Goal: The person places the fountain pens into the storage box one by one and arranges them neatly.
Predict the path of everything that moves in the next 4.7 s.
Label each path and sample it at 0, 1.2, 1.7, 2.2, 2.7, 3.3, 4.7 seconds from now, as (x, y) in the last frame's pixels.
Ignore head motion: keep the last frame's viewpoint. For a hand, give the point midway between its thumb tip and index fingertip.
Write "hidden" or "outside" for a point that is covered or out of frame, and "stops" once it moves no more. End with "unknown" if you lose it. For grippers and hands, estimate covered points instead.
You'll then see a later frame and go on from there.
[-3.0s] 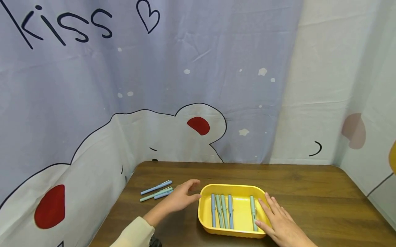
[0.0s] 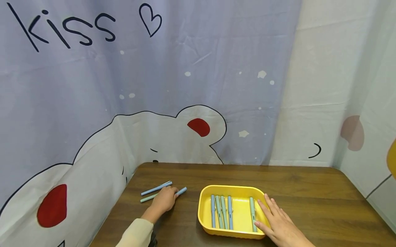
blue fountain pen: (175, 196) (180, 198) (185, 200) (192, 201) (197, 200) (204, 200) (228, 204)
left hand: (177, 193) (181, 189) (187, 192) (194, 192) (198, 191) (204, 188) (227, 192)

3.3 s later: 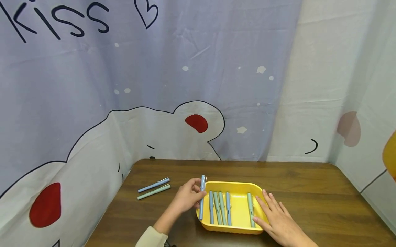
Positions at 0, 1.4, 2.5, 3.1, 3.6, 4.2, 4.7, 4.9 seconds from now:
blue fountain pen: (202, 197) (227, 201) (238, 204) (242, 207) (243, 208) (246, 209) stops
left hand: (203, 186) (226, 189) (236, 195) (239, 198) (242, 199) (244, 202) stops

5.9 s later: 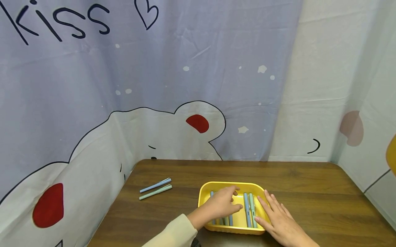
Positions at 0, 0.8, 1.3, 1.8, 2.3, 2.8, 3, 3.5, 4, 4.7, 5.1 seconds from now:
left hand: (239, 197) (216, 189) (199, 186) (188, 185) (179, 186) (171, 186) (169, 187) (165, 189) (163, 191) (160, 191) (157, 192)

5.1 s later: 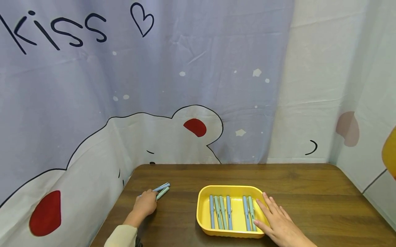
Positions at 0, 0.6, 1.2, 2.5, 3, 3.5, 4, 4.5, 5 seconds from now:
green fountain pen: (157, 198) (158, 200) (160, 198) (178, 194) (182, 199) (188, 201) (194, 203) (204, 200) (210, 196)
left hand: (155, 196) (159, 198) (159, 196) (180, 188) (184, 194) (191, 195) (197, 198) (205, 199) (211, 195)

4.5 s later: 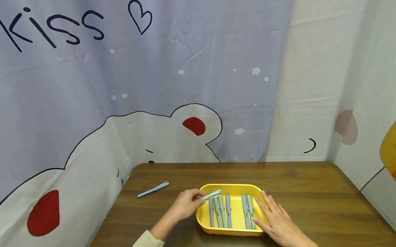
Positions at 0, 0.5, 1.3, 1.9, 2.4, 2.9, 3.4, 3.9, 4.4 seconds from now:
green fountain pen: (203, 199) (209, 195) (223, 197) (229, 204) (230, 205) (232, 207) (236, 209) stops
left hand: (204, 197) (210, 193) (224, 193) (229, 198) (230, 202) (232, 205) (236, 209) stops

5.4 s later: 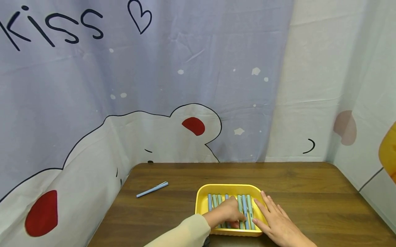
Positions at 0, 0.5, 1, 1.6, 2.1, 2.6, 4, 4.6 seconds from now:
left hand: (238, 210) (236, 206) (231, 203) (213, 197) (195, 196) (182, 193) (156, 186) (154, 187)

